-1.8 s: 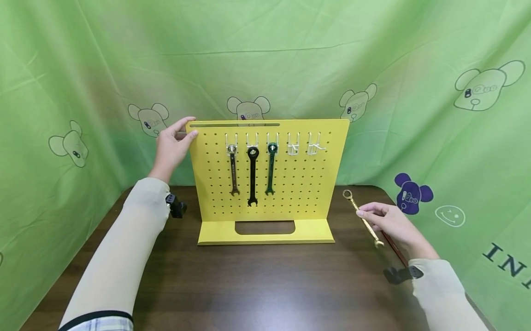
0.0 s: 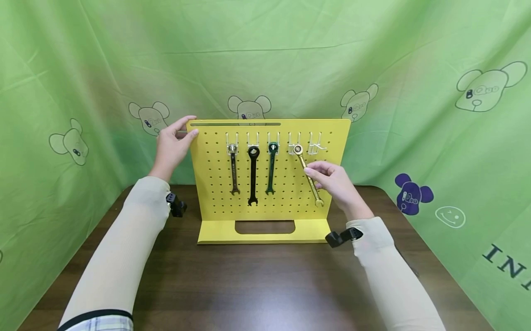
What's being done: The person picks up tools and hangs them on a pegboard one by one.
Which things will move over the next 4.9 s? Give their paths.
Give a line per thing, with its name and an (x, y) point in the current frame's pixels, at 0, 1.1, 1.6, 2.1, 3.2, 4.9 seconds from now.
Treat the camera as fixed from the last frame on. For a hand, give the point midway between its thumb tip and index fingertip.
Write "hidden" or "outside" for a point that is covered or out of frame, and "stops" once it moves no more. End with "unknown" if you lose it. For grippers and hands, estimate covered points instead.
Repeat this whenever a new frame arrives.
gold wrench: (309, 175) (296, 172) (291, 168) stops
right hand: (319, 170) (311, 169) (315, 172) (334, 191) (392, 224) (402, 245)

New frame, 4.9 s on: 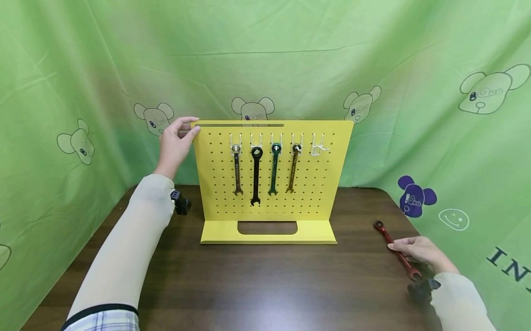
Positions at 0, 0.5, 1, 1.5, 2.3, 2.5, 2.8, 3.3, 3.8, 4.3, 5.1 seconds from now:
red wrench: (397, 251) (395, 251) (383, 235) (369, 214) (344, 185) (342, 182) (335, 180) (327, 180) (318, 175) stops
right hand: (404, 247) (403, 246) (393, 234) (379, 210) (354, 183) (351, 180) (346, 178) (338, 178) (330, 175) (334, 174) (345, 183)

